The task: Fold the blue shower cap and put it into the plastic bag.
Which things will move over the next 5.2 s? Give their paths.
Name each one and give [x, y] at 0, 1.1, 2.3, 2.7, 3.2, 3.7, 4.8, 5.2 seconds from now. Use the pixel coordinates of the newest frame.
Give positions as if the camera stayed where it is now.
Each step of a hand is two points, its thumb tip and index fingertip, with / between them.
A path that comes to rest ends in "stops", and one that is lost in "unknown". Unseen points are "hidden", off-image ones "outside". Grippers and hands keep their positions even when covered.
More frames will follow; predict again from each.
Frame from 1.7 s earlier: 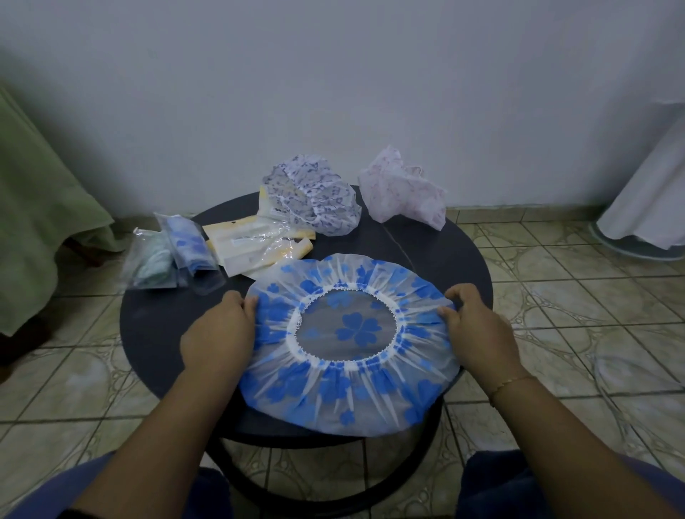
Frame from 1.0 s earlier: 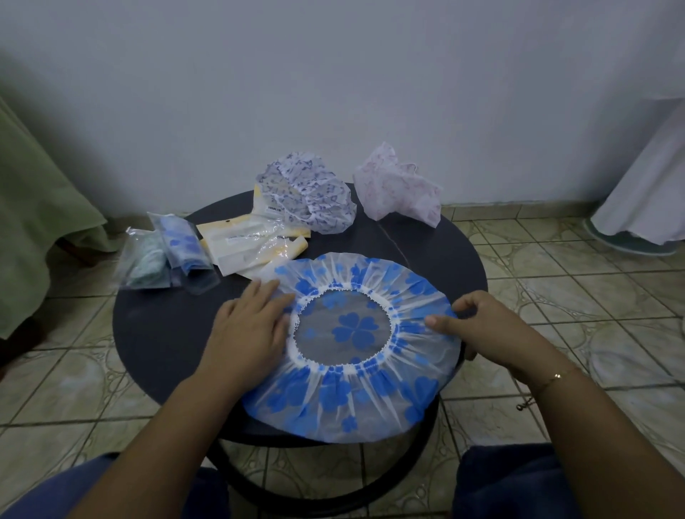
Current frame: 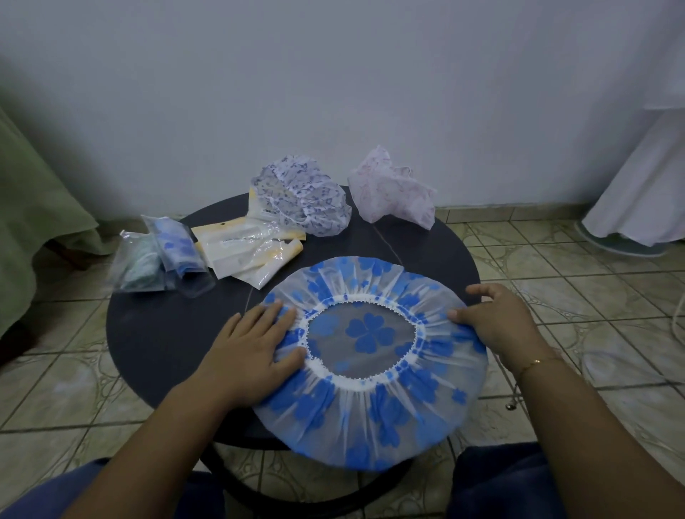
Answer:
blue clover-print shower cap: [367, 361] [341, 368] [328, 306] [328, 307] [335, 303] [333, 309] [325, 305] [332, 311]
left hand: [306, 348]/[297, 298] [202, 390]/[259, 378] [240, 322]/[236, 339] [236, 305]/[219, 295] [329, 300]/[337, 266] [321, 306]/[328, 272] [295, 295]/[293, 257] [322, 301]/[330, 271]
right hand: [445, 309]/[465, 286] [454, 351]/[419, 325] [423, 291]/[429, 315] [424, 282]/[440, 281] [349, 282]/[347, 253] [345, 295]/[342, 268] [358, 272]/[359, 242] [338, 294]/[340, 269]

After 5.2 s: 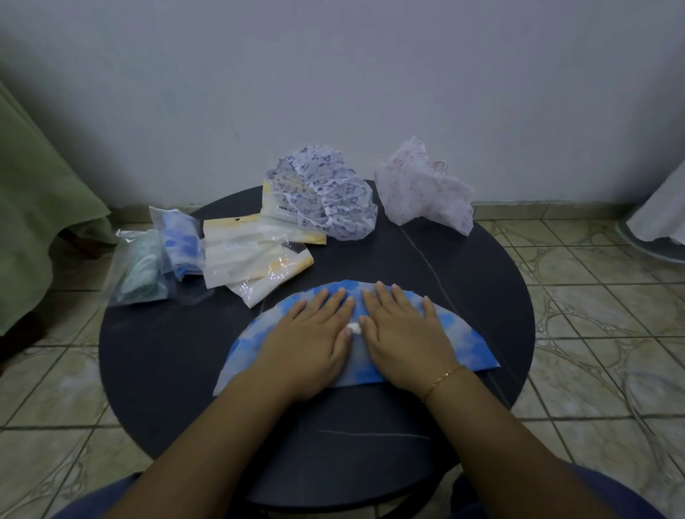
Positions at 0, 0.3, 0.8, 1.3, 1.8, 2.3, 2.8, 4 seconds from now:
blue clover-print shower cap: [356, 334] [353, 337] [356, 339] [370, 337] [374, 335] [379, 332] [377, 328] [376, 327]
left hand: [347, 329]/[354, 285] [338, 330]/[338, 285] [289, 365]/[307, 334] [348, 424]/[360, 405] [367, 417]/[370, 409] [393, 432]/[376, 403] [387, 391]/[373, 400] [350, 389]/[365, 394]
right hand: [364, 314]/[365, 282] [367, 316]/[370, 283] [371, 311]/[409, 280] [381, 299]/[376, 270] [401, 463]/[395, 408] [416, 415]/[418, 424] [406, 394]/[429, 364] [410, 386]/[400, 360]

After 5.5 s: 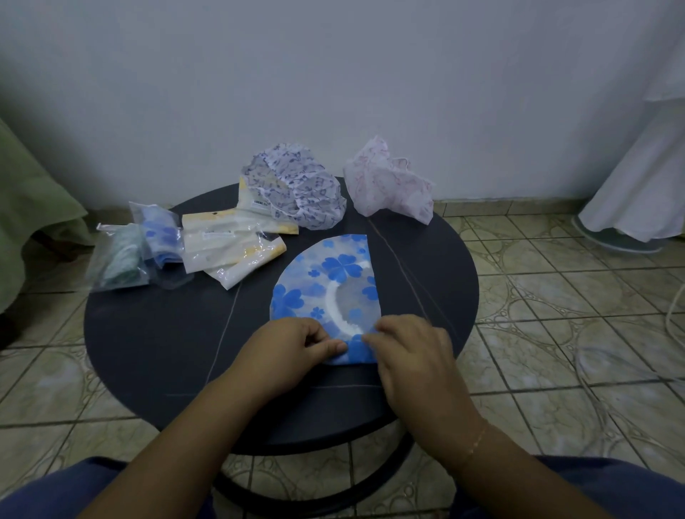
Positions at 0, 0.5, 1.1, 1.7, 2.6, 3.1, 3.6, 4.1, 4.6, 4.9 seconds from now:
blue clover-print shower cap: [330, 299] [330, 300] [329, 296] [333, 304] [331, 303] [328, 306] [330, 301] [332, 309] [332, 308] [321, 311]
left hand: [346, 340]/[323, 356] [323, 336]/[302, 325] [343, 360]/[340, 352] [341, 348]/[333, 339] [325, 330]/[308, 326] [281, 339]/[264, 327] [340, 356]/[333, 339] [332, 331]/[325, 342] [331, 338]/[320, 336] [342, 369]/[337, 350]
right hand: [377, 352]/[368, 341] [357, 362]/[357, 364] [360, 370]/[349, 348] [374, 337]/[390, 302] [353, 354]/[352, 356] [351, 364]/[348, 361] [364, 356]/[357, 309] [373, 330]/[384, 309] [374, 330]/[372, 329] [353, 351]/[346, 343]

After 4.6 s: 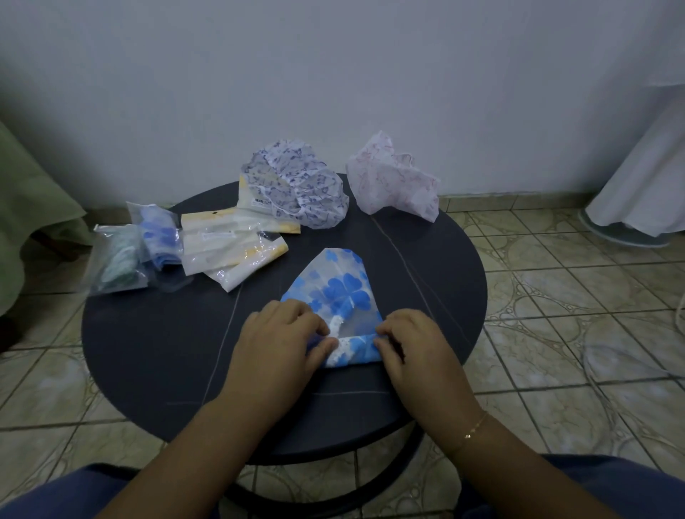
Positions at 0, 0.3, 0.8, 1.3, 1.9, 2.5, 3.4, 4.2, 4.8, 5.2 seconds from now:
blue clover-print shower cap: [336, 311] [325, 314] [323, 315] [334, 309] [335, 307] [336, 306] [342, 310] [322, 304] [311, 305] [309, 308]
left hand: [335, 343]/[324, 341] [347, 375]/[341, 354] [356, 371]/[329, 314] [329, 343]/[321, 339] [317, 325]/[316, 327] [339, 335]/[335, 312] [341, 331]/[337, 320] [324, 321]/[337, 298] [329, 321]/[333, 272] [282, 341]/[287, 281]
right hand: [379, 333]/[377, 333] [358, 357]/[351, 347] [368, 364]/[348, 323] [364, 344]/[359, 332] [363, 316]/[370, 300] [363, 325]/[352, 298] [363, 306]/[356, 302] [356, 287]/[366, 277] [337, 313]/[329, 268] [332, 312]/[329, 276]

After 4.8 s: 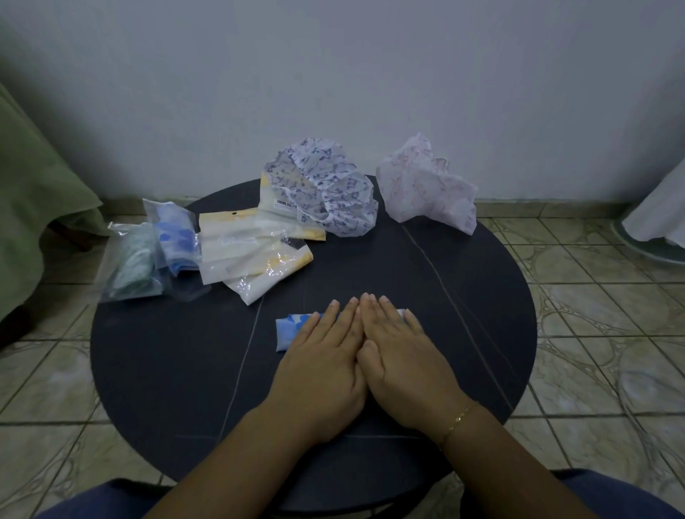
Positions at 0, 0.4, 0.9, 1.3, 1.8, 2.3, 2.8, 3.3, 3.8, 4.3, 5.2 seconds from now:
blue clover-print shower cap: [342, 330] [339, 332] [351, 330] [343, 326] [345, 329] [353, 327] [346, 325] [347, 328] [310, 296] [304, 279] [350, 279]
white plastic bag with yellow header and barcode: [248, 245] [248, 245] [248, 245] [248, 245] [248, 245] [248, 245] [248, 245] [248, 245] [248, 245] [248, 245] [222, 196]
left hand: [365, 352]/[368, 292] [312, 373]/[314, 298] [344, 364]/[346, 293] [347, 344]/[349, 295] [329, 355]/[327, 299] [340, 350]/[329, 278] [354, 337]/[351, 289] [322, 328]/[285, 291] [311, 307]/[300, 287] [210, 259]/[174, 211] [223, 260]/[215, 266]
right hand: [375, 344]/[361, 286] [365, 338]/[361, 294] [367, 333]/[362, 294] [346, 320]/[338, 290] [370, 329]/[365, 292] [368, 329]/[366, 291] [349, 327]/[336, 292] [369, 327]/[368, 301] [316, 320]/[313, 282] [304, 305]/[314, 273] [350, 304]/[364, 274]

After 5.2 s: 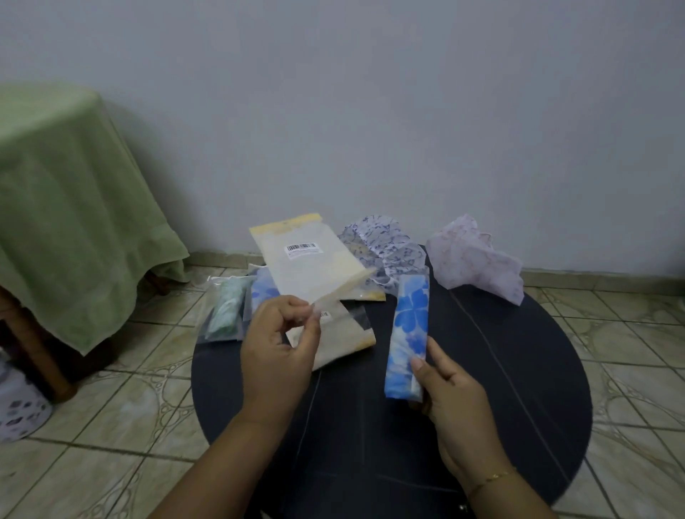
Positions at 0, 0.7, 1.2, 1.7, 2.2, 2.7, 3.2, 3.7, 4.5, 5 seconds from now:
blue clover-print shower cap: [408, 337] [516, 374] [532, 424] [490, 432] [481, 431] [487, 425] [493, 420] [485, 428] hidden hidden
white plastic bag with yellow header and barcode: [310, 262] [427, 344] [404, 335] [409, 338] [420, 343] [452, 362] [449, 367] [449, 369] [379, 301] [277, 284]
left hand: [315, 313]/[312, 317] [450, 439]/[431, 437] [429, 427]/[428, 407] [433, 438]/[433, 388] [447, 445]/[454, 388] [478, 474]/[480, 414] [481, 486]/[483, 437] [442, 406]/[437, 384] [331, 344]/[332, 330] [242, 293]/[249, 288]
right hand: [409, 359]/[419, 333] [533, 385]/[531, 370] [567, 418]/[550, 419] [508, 416]/[492, 408] [482, 456]/[474, 382] [487, 406]/[515, 357] [515, 456]/[495, 376] [502, 408]/[500, 435] [401, 340]/[396, 320] [300, 304]/[292, 293]

